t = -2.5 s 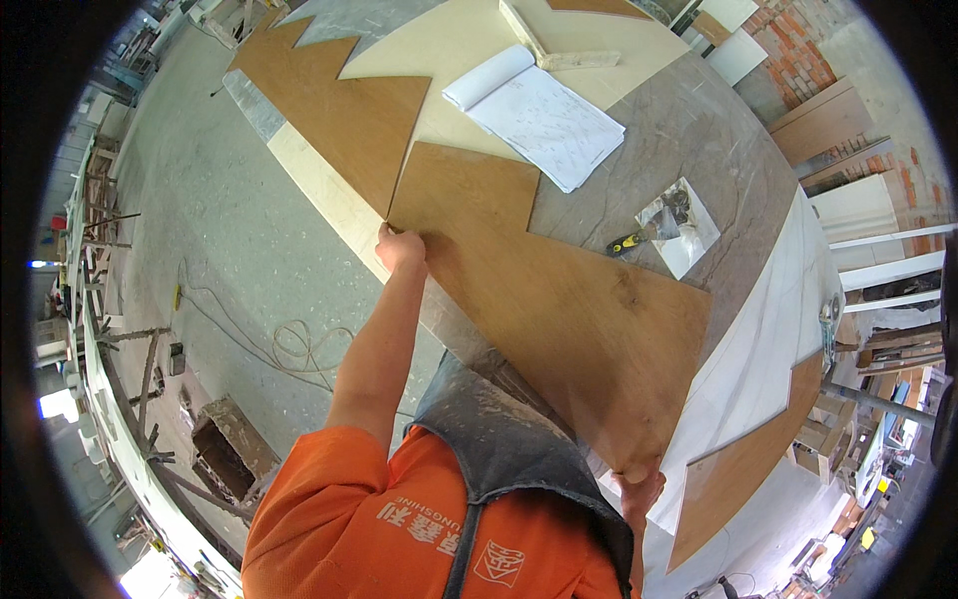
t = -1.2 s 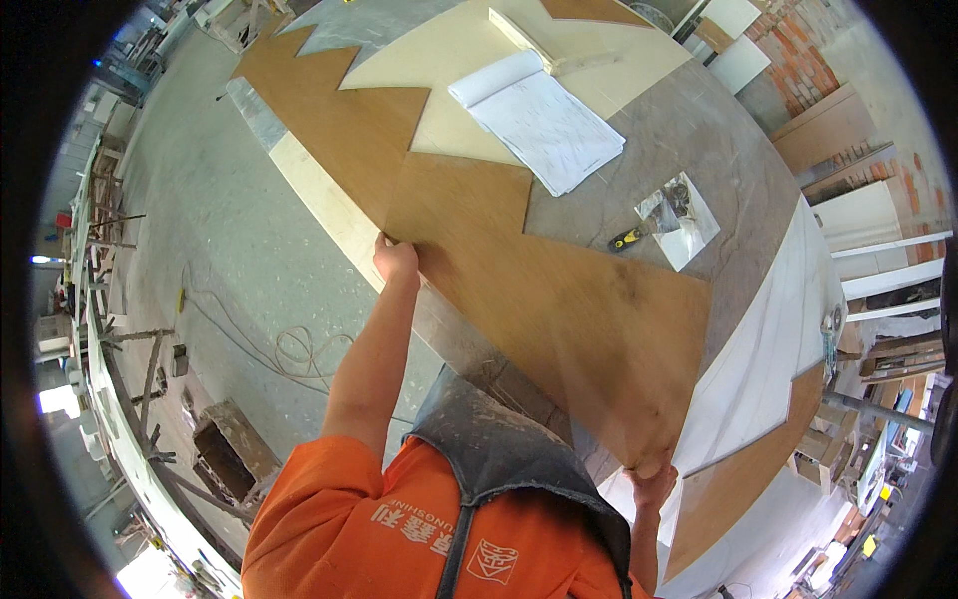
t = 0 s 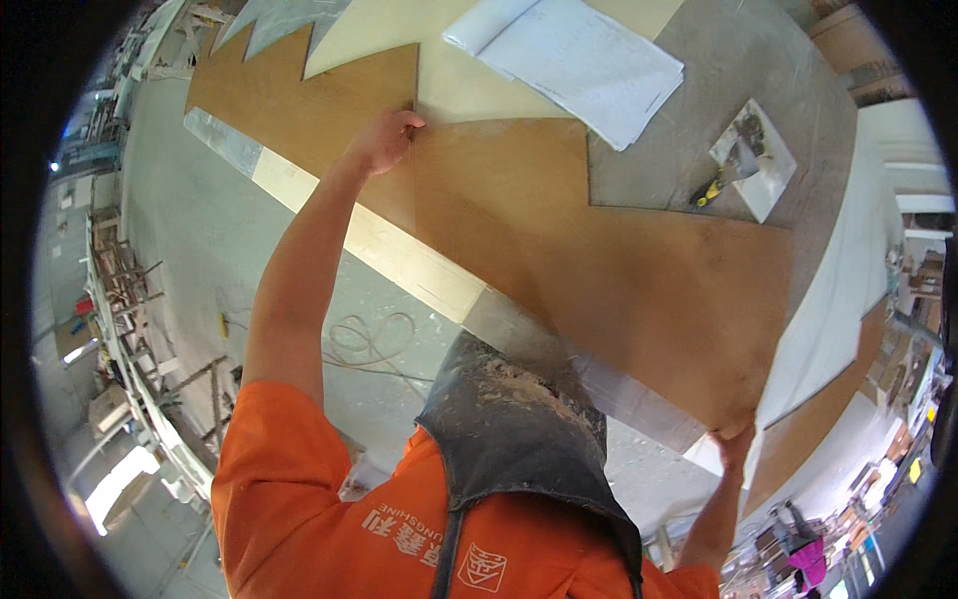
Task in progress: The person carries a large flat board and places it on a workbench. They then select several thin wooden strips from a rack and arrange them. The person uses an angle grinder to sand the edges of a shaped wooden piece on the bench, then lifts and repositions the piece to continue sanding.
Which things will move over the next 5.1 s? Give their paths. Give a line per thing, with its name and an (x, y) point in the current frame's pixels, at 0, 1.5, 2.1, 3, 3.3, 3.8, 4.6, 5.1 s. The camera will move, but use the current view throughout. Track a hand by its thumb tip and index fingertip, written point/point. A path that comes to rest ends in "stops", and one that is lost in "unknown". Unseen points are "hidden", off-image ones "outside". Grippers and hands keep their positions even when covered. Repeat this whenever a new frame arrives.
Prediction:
stepped brown wooden board: (599, 273) (611, 264) (571, 238) (560, 237) (564, 242) (707, 313) stops
left hand: (407, 134)/(420, 127) (446, 257)/(433, 219) (440, 252)/(425, 244) (442, 252)/(440, 237) (442, 252)/(441, 241) (403, 240)/(412, 233) (585, 314)/(584, 304) (707, 455)/(703, 445)
right hand: (709, 435)/(751, 407) (688, 426)/(732, 404) (633, 265)/(652, 228) (504, 154)/(500, 117) (506, 157)/(501, 118) (581, 314)/(590, 283) (601, 496)/(607, 492) (672, 540)/(675, 535)

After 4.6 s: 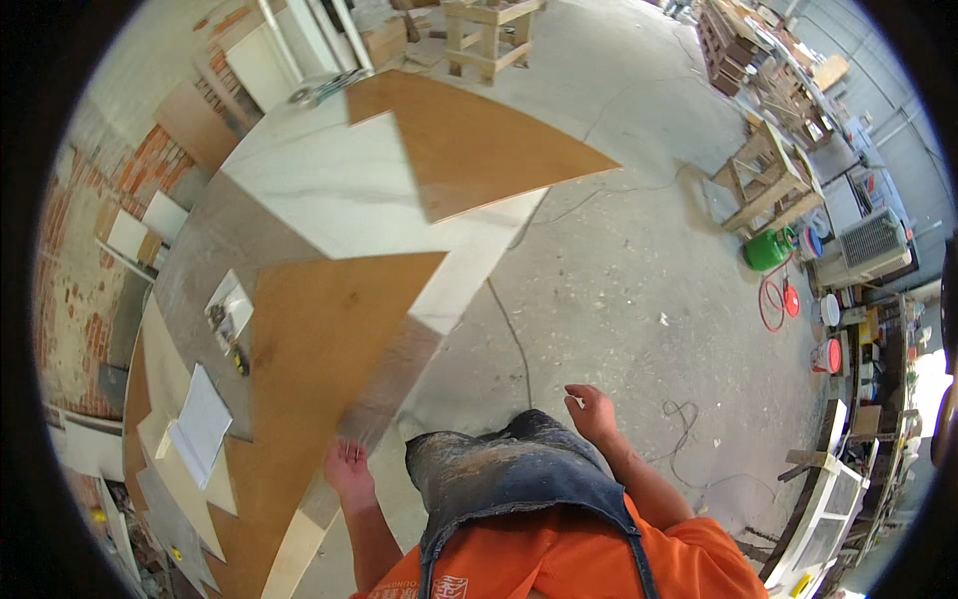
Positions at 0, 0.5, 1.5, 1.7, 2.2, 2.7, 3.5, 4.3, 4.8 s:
stepped brown wooden board: (464, 142) (464, 142) (464, 143) (441, 151) (437, 138) (441, 81) (310, 51) (232, 109) (194, 187)
left hand: (333, 443)/(336, 438) (497, 272)/(496, 277) (558, 225)/(562, 229) (543, 238)/(547, 246) (575, 270)/(588, 276) (645, 184)/(652, 190) (499, 62)/(496, 78) (354, 51)/(353, 65) (294, 112)/(297, 122)
right hand: (567, 396)/(569, 385) (664, 258)/(661, 253) (574, 75)/(568, 81) (527, 69)/(522, 78) (417, 107)/(416, 118) (420, 82)/(421, 96) (286, 55)/(283, 68) (201, 132)/(201, 141) (161, 207)/(162, 215)

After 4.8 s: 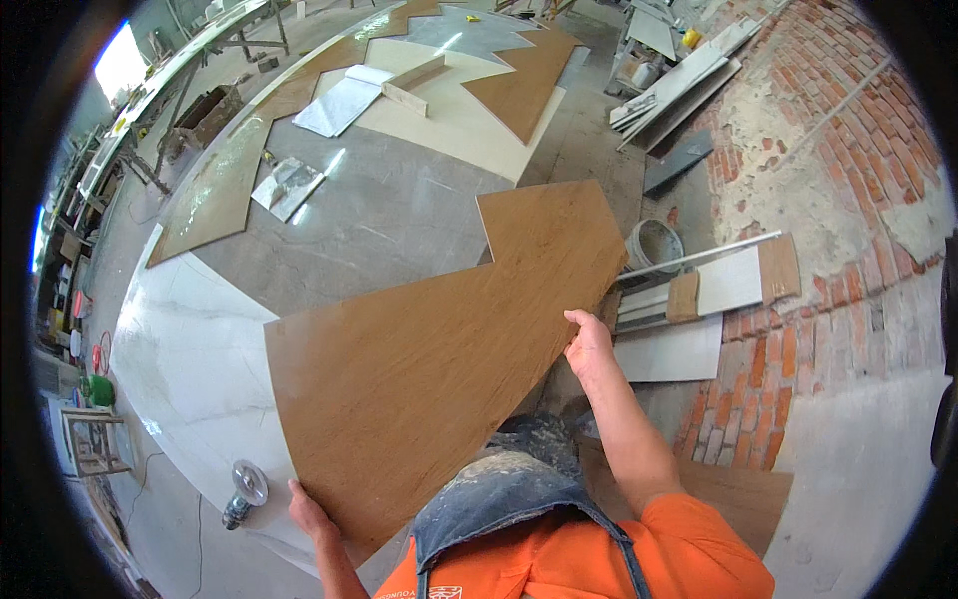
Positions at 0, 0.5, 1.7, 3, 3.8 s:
stepped brown wooden board: (446, 347) (423, 309) (418, 308) (421, 305) (420, 296)
left hand: (290, 481)/(310, 480) (312, 475)/(333, 472) (309, 425)/(297, 430) (416, 402)/(399, 420) (370, 514)/(375, 526)
right hand: (568, 313)/(568, 306) (509, 259)/(510, 256) (526, 218)/(527, 223) (506, 173)/(513, 166) (519, 204)/(527, 195)

